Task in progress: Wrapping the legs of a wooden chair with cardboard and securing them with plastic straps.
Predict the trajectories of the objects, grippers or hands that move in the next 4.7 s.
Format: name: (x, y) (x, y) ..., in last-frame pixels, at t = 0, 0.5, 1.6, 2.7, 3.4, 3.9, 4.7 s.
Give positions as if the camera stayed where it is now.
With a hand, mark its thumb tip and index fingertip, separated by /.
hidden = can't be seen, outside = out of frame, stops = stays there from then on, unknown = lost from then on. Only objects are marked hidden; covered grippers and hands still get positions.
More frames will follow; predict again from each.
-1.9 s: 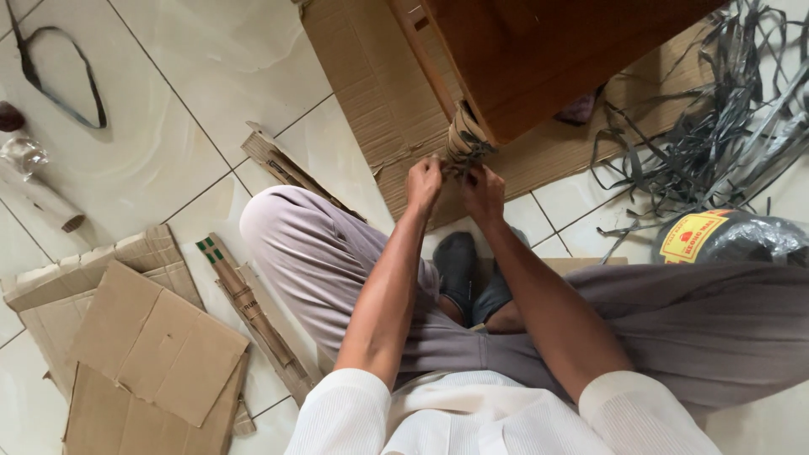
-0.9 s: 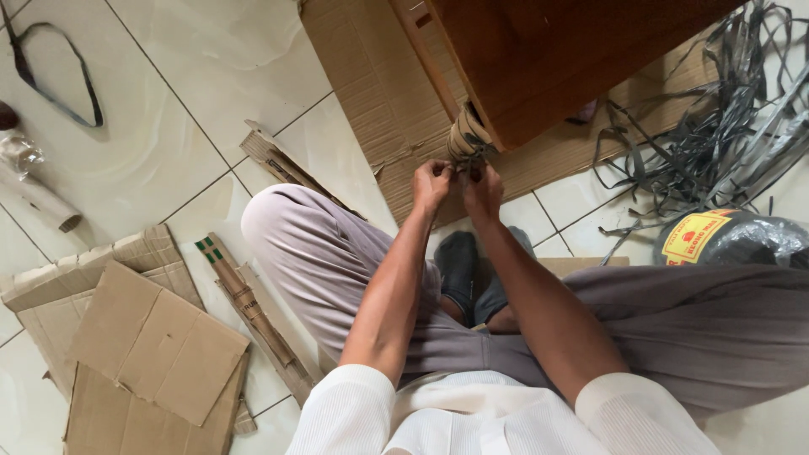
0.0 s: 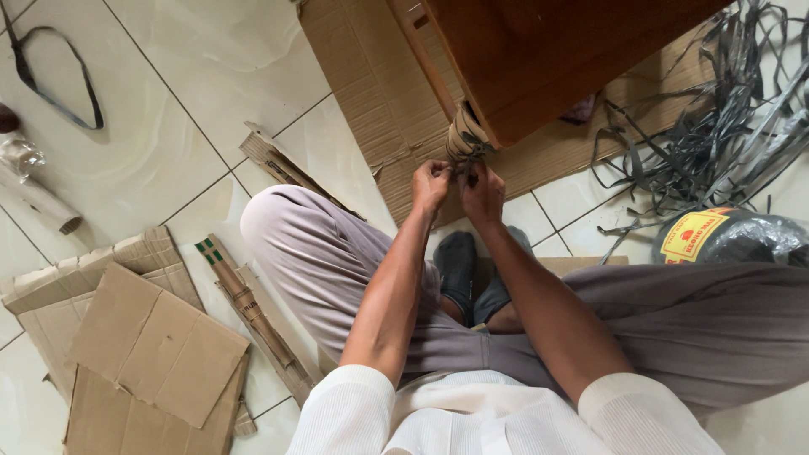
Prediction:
wooden chair: (559, 51) (559, 51) (559, 51) (559, 51) (559, 51) (559, 51) outside
gray plastic strap: (465, 158) (466, 158) (470, 160) (461, 153) (474, 210) stops
left hand: (448, 166)/(447, 165) (450, 167)/(449, 166) (447, 170)/(448, 163) (442, 154)/(439, 148) (409, 109)/(409, 106) (468, 114)/(408, 39) (425, 97)/(368, 42)
right hand: (461, 172)/(465, 164) (462, 173)/(462, 165) (470, 176)/(462, 166) (465, 184)/(472, 183) (499, 174)/(502, 175) (651, 88)/(656, 78) outside

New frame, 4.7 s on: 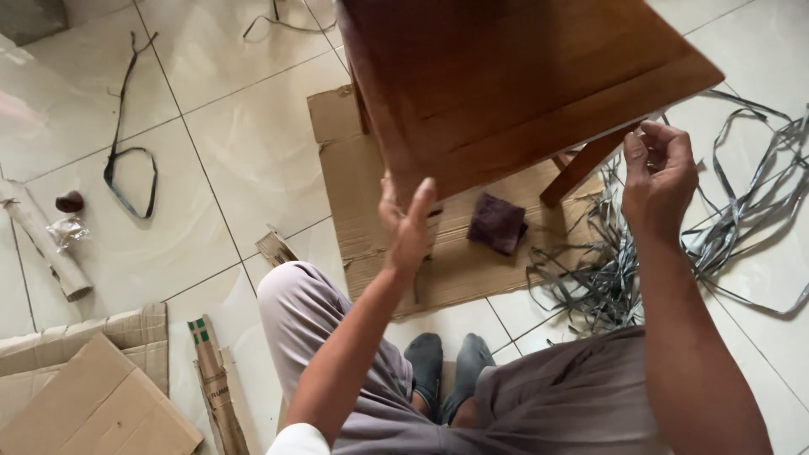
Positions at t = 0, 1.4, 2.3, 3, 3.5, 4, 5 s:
wooden chair: (506, 70) (502, 55) (493, 96) (482, 88) (478, 84) (481, 85) (485, 114)
left hand: (427, 182)/(395, 152) (382, 74)/(407, 72) (418, 147)/(421, 153) (415, 127)/(399, 141) (362, 94)/(356, 124) (369, 95)/(363, 109) (457, 200)/(470, 181)
right hand: (630, 136)/(644, 129) (617, 107)/(677, 90) (637, 95)/(649, 72) (601, 119)/(613, 103) (549, 157)/(587, 122) (579, 154)/(611, 117) (598, 176)/(581, 176)

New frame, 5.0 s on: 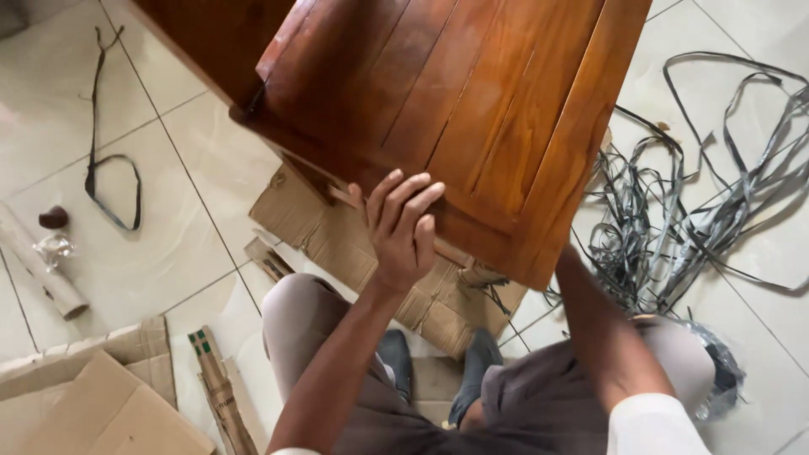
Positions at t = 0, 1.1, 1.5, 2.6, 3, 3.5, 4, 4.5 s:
wooden chair: (455, 107) (453, 138) (442, 146) (436, 151) (440, 144) (437, 148) (433, 142) (436, 138)
left hand: (427, 212)/(440, 188) (432, 258)/(449, 230) (432, 258)/(444, 232) (464, 289)/(447, 241) (467, 292)/(452, 244) (473, 275)/(458, 230) (293, 125)/(249, 112) (296, 143)/(291, 136)
right hand: (583, 158)/(566, 158) (584, 158)/(556, 150) (581, 158)/(548, 145) (573, 237)/(545, 214) (569, 238)/(540, 220) (597, 215)/(578, 198) (627, 171)/(601, 160) (639, 155)/(616, 164)

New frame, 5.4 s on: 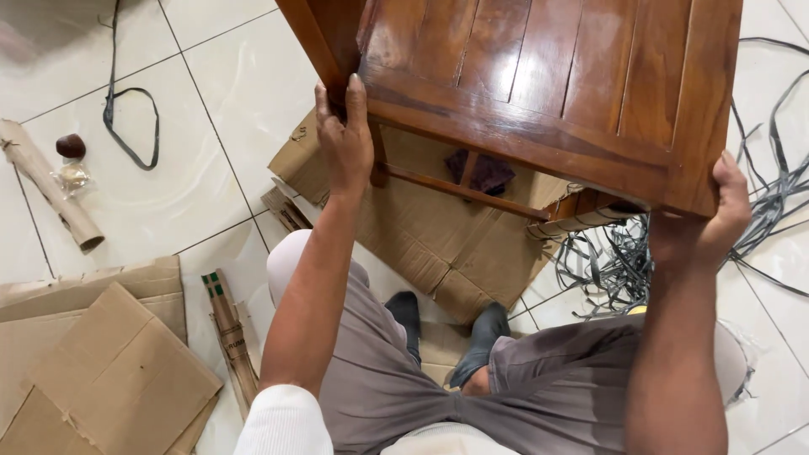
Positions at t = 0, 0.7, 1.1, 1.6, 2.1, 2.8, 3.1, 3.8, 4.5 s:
wooden chair: (531, 70) (546, 66) (554, 73) (514, 74) stops
folded cardboard strip: (291, 215) (291, 215) (291, 215) (291, 215) (285, 240) (288, 210) (322, 202) (405, 224) (427, 202)
left hand: (355, 85)/(332, 77) (369, 52)/(340, 36) (378, 55)/(370, 41) (338, 164)/(335, 145) (295, 336)/(312, 325) (331, 239)/(324, 230) (340, 207)/(339, 197) (411, 210)/(408, 213) (464, 223)/(479, 202)
right hand: (725, 161)/(700, 134) (743, 124)/(723, 120) (719, 143)/(694, 117) (450, 211)/(456, 197) (381, 290)/(371, 275) (375, 259)/(373, 258) (399, 262)/(398, 263) (449, 281)/(444, 283) (501, 221)/(502, 199)

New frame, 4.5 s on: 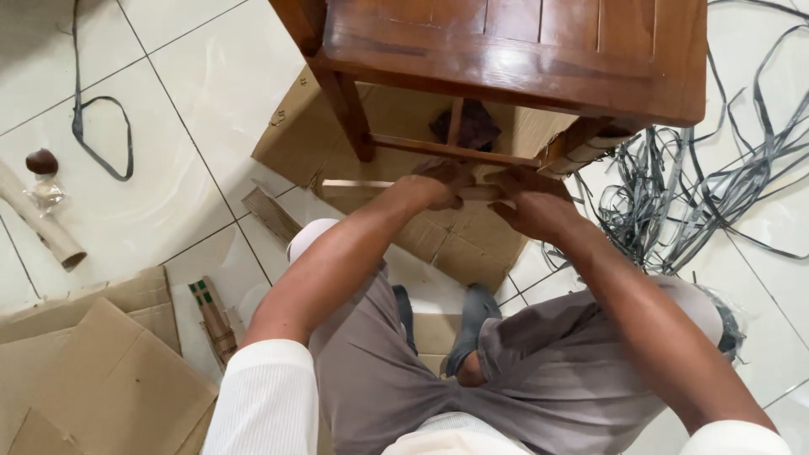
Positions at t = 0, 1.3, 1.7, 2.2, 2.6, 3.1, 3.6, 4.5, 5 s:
folded cardboard strip: (417, 191) (453, 151) (456, 161) (455, 162) (447, 173) (441, 164) stops
gray plastic strap: hidden hidden hidden hidden hidden hidden (571, 270) (539, 236) (498, 216)
left hand: (458, 209)/(470, 186) (407, 142)/(406, 144) (418, 177)/(421, 159) (416, 169)/(412, 162) (408, 183)/(403, 172) (456, 204)/(448, 175) (473, 288)/(468, 271) (470, 279)/(470, 261) (483, 240)/(486, 224)
right hand: (494, 204)/(493, 181) (501, 171)/(503, 154) (493, 181)/(498, 157) (496, 177)/(496, 158) (481, 194)/(490, 163) (511, 219)/(511, 211) (581, 266)/(592, 261) (531, 255)/(545, 238) (504, 236)/(509, 215)

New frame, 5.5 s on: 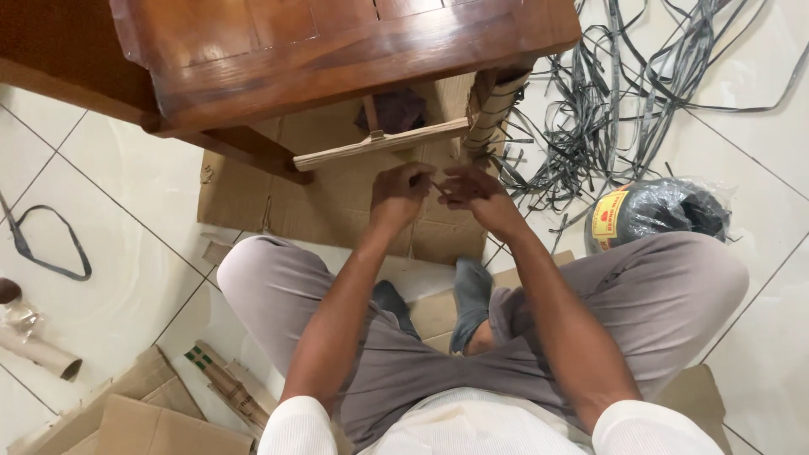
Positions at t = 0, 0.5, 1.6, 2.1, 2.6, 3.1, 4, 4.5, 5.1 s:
folded cardboard strip: (380, 143) (376, 138) (387, 159) (381, 163) (385, 160) stops
gray plastic strap: (437, 186) (433, 164) (454, 167) (453, 162) (455, 160) (453, 158) stops
left hand: (430, 175)/(434, 170) (404, 140)/(408, 135) (447, 154)/(438, 140) (449, 134)/(439, 131) (452, 132)/(433, 125) (452, 131)/(445, 129) (456, 142)/(454, 139) (457, 150)/(455, 144) (448, 151)/(451, 136)
right hand: (467, 202)/(450, 169) (455, 182)/(456, 188) (463, 154)/(460, 158) (458, 148)/(455, 162) (458, 168)/(450, 174) (458, 171)/(457, 165) (454, 162)/(458, 161) (455, 151)/(456, 144) (460, 149)/(465, 151)

